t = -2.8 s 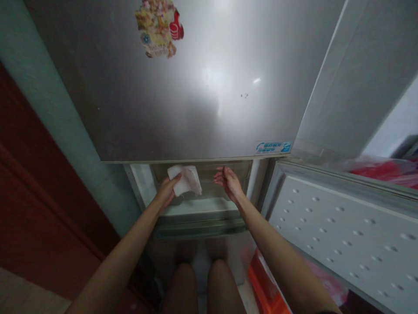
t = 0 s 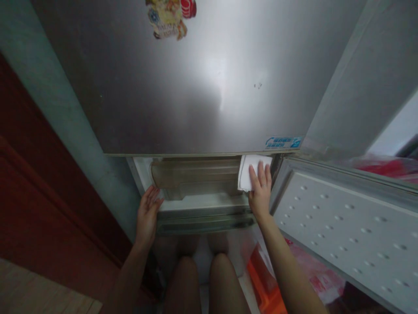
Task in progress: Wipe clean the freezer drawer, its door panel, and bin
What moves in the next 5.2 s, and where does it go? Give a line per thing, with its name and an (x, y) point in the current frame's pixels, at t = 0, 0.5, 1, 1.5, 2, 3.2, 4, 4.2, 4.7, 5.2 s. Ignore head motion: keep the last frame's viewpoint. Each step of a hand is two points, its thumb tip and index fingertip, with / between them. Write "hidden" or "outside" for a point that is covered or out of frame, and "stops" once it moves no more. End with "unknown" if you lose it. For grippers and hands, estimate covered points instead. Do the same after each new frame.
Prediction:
folded white cloth: (254, 173) (253, 175) (210, 208) (214, 227) (266, 186) (235, 175) (221, 178) (235, 178) (241, 175) (161, 184)
left hand: (160, 196)/(155, 186) (163, 207)/(162, 201) (206, 215)/(203, 205) (209, 217)/(211, 211) (179, 211)/(183, 206) (150, 184)/(149, 173) (156, 191)/(152, 178) (156, 190)/(152, 179) (157, 191)/(152, 179) (144, 189)/(149, 187)
right hand: (256, 189)/(253, 167) (257, 189)/(249, 169) (217, 217)/(209, 202) (223, 226)/(210, 220) (263, 197)/(268, 180) (230, 186)/(227, 171) (218, 190)/(213, 174) (232, 188)/(228, 173) (234, 189)/(231, 172) (160, 198)/(148, 188)

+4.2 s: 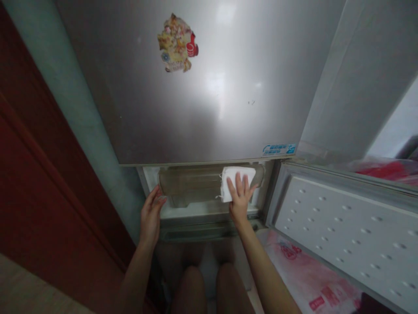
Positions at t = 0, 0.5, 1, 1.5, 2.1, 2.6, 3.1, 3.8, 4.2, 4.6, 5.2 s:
folded white cloth: (237, 183) (242, 181) (167, 191) (172, 185) (173, 186) (208, 188) (252, 185) (246, 186) (257, 175) stops
left hand: (163, 196)/(160, 186) (164, 198)/(159, 187) (152, 196)/(157, 194) (150, 198)/(154, 193) (149, 199)/(153, 195) (150, 197)/(155, 193) (151, 198)/(155, 194) (152, 198)/(155, 196) (154, 198)/(156, 195) stops
right hand: (235, 194)/(229, 179) (236, 194)/(233, 177) (167, 204)/(156, 195) (170, 197)/(160, 188) (173, 199)/(162, 192) (212, 199)/(199, 193) (250, 196)/(248, 181) (235, 199)/(245, 182) (250, 189)/(257, 170) (258, 185)/(260, 164) (257, 190)/(254, 167)

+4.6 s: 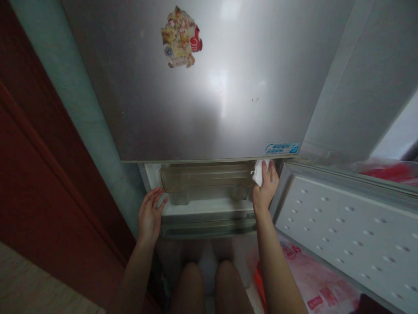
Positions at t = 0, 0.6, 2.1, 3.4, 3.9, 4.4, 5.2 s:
folded white cloth: (261, 172) (259, 174) (171, 182) (173, 182) (216, 180) (244, 179) (169, 194)
right hand: (259, 184)/(261, 163) (258, 189)/(255, 166) (171, 188)/(163, 178) (175, 187)/(166, 176) (220, 185)/(210, 172) (243, 193)/(241, 171) (171, 203)/(161, 193)

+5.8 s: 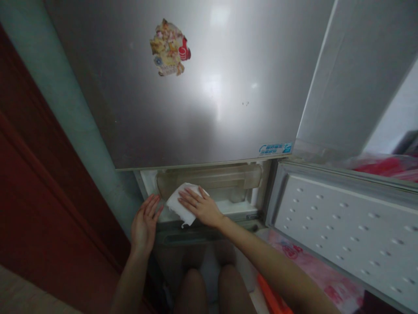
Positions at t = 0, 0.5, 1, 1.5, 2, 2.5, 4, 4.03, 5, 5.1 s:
folded white cloth: (186, 202) (222, 190) (195, 194) (218, 194) (227, 190) (247, 197) (255, 180) (254, 181) (203, 185) (186, 189)
right hand: (190, 208)/(180, 199) (225, 199)/(220, 183) (189, 203)/(181, 192) (219, 200)/(210, 189) (230, 197)/(221, 187) (251, 205)/(243, 191) (259, 193)/(254, 177) (258, 194)/(253, 177) (205, 195)/(195, 183) (188, 198)/(177, 188)

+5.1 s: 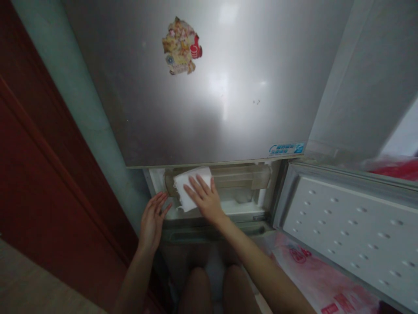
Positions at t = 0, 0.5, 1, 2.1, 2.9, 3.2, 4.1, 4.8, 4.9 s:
folded white cloth: (193, 188) (205, 191) (257, 183) (267, 185) (181, 195) (179, 192) (243, 203) (227, 190) (217, 188)
right hand: (194, 197)/(184, 186) (210, 200)/(198, 191) (255, 200)/(255, 178) (263, 200)/(268, 180) (183, 203)/(173, 197) (184, 201)/(174, 193) (246, 211)/(244, 206) (221, 205)/(222, 184) (214, 203)/(211, 183)

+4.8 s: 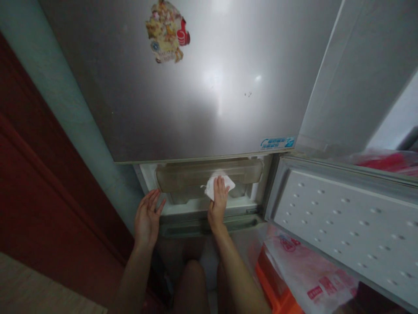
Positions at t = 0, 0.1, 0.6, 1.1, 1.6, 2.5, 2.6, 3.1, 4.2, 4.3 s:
folded white cloth: (219, 185) (210, 183) (193, 187) (201, 186) (223, 180) (228, 195) (235, 200) (229, 184) (212, 189) (208, 191)
right hand: (214, 199)/(215, 179) (207, 197)/(204, 178) (193, 197)/(184, 186) (201, 193)/(191, 183) (226, 189)/(213, 179) (231, 208)/(224, 194) (235, 209)/(232, 197) (234, 184)/(237, 176) (218, 190)/(220, 182) (217, 190)/(218, 183)

